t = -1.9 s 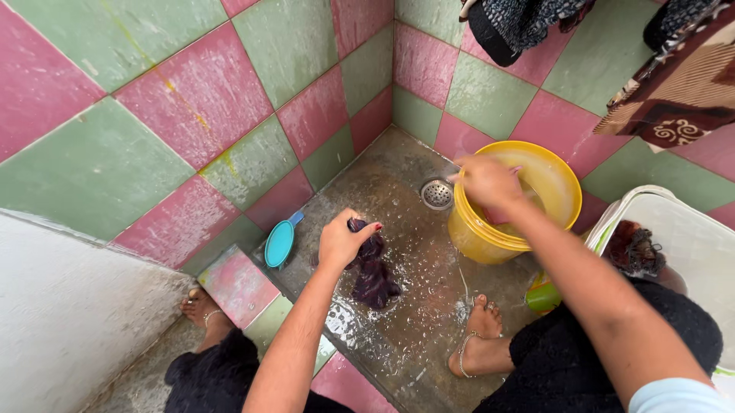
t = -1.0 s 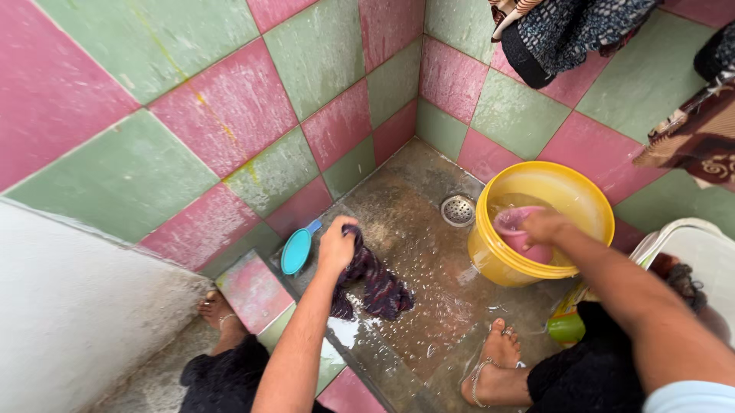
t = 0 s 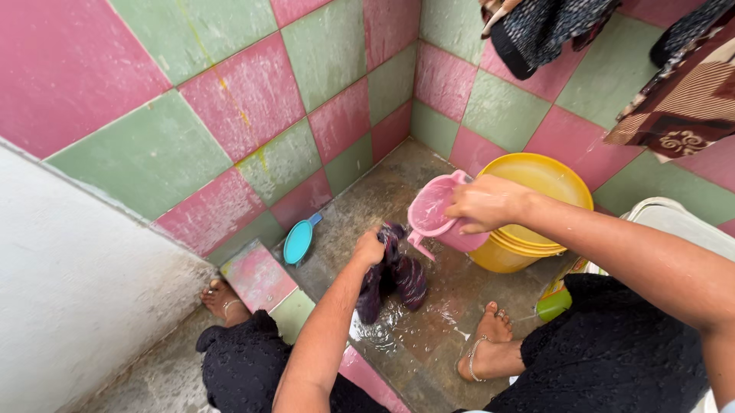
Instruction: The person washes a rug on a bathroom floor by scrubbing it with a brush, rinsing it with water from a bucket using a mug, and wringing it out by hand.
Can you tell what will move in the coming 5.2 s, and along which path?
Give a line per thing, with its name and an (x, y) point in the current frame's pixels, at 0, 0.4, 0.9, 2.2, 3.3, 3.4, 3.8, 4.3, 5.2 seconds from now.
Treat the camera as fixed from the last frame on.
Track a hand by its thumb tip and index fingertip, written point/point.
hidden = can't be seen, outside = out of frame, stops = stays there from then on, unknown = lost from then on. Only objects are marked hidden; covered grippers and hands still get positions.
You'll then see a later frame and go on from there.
dark purple patterned rug: (392, 273) (377, 272) (379, 284) (390, 270) (368, 236) (371, 232) (371, 229) (375, 252) (371, 265)
pink plastic mug: (448, 213) (427, 226) (401, 233) (442, 209) (516, 214) (498, 206) (515, 188) (472, 190) (419, 228)
left hand: (380, 242)/(380, 225) (377, 227)/(369, 212) (374, 251)/(367, 245) (381, 209)/(380, 204) (355, 225)/(367, 211) (356, 218)/(364, 207) (366, 182)/(365, 183) (372, 175)/(370, 174) (368, 200)/(368, 187)
right hand: (467, 234)/(462, 217) (442, 246)/(437, 225) (416, 256)/(410, 240) (413, 245)/(408, 213) (497, 228)/(499, 226) (503, 226)/(502, 225) (527, 198)/(530, 190) (468, 189)/(460, 178) (389, 236)/(393, 229)

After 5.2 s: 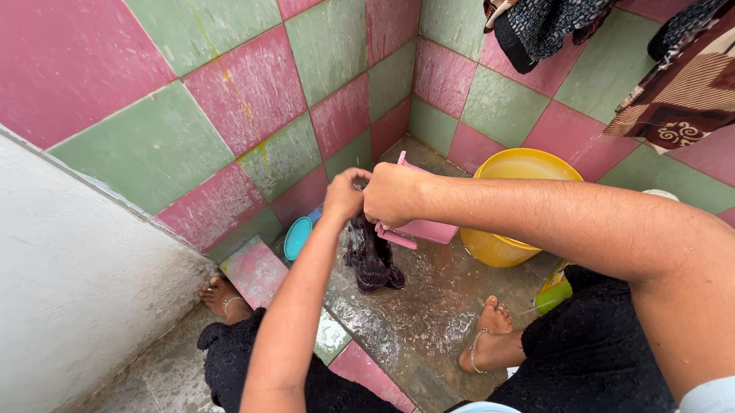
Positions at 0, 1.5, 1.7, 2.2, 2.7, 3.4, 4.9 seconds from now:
dark purple patterned rug: (372, 255) (414, 244) (429, 257) (416, 267) (410, 245) (408, 229) (360, 232)
pink plastic mug: (420, 211) (506, 183) stops
left hand: (369, 191)/(368, 178) (391, 189)/(397, 156) (388, 217)/(429, 189) (379, 213)/(387, 201) (413, 256)/(410, 256) (401, 188)/(412, 190) (339, 194)/(354, 176)
right hand: (391, 223)/(394, 216) (412, 219)/(396, 226) (424, 207)/(409, 233) (399, 262)/(385, 241) (417, 240)/(415, 221) (435, 234)/(405, 228) (402, 213)/(368, 233)

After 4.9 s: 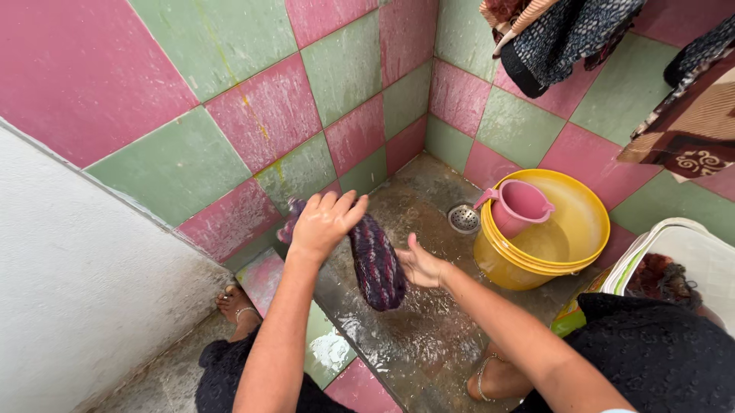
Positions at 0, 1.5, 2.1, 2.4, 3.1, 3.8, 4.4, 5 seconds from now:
dark purple patterned rug: (367, 252) (428, 283) (433, 252) (420, 258) (407, 313) (425, 268) (421, 242) (420, 288)
left hand: (348, 214)/(363, 197) (429, 260)/(432, 261) (424, 289)/(432, 272) (402, 214)/(384, 189) (406, 258)/(405, 255) (393, 251)/(399, 237) (394, 250)/(396, 239) (415, 268)/(433, 257)
right hand: (413, 233)/(379, 251) (429, 207)/(420, 192) (476, 207)/(426, 207) (440, 220)/(413, 225) (381, 290)/(380, 279) (409, 261)/(419, 233) (445, 234)/(462, 192) (412, 287)/(419, 240)

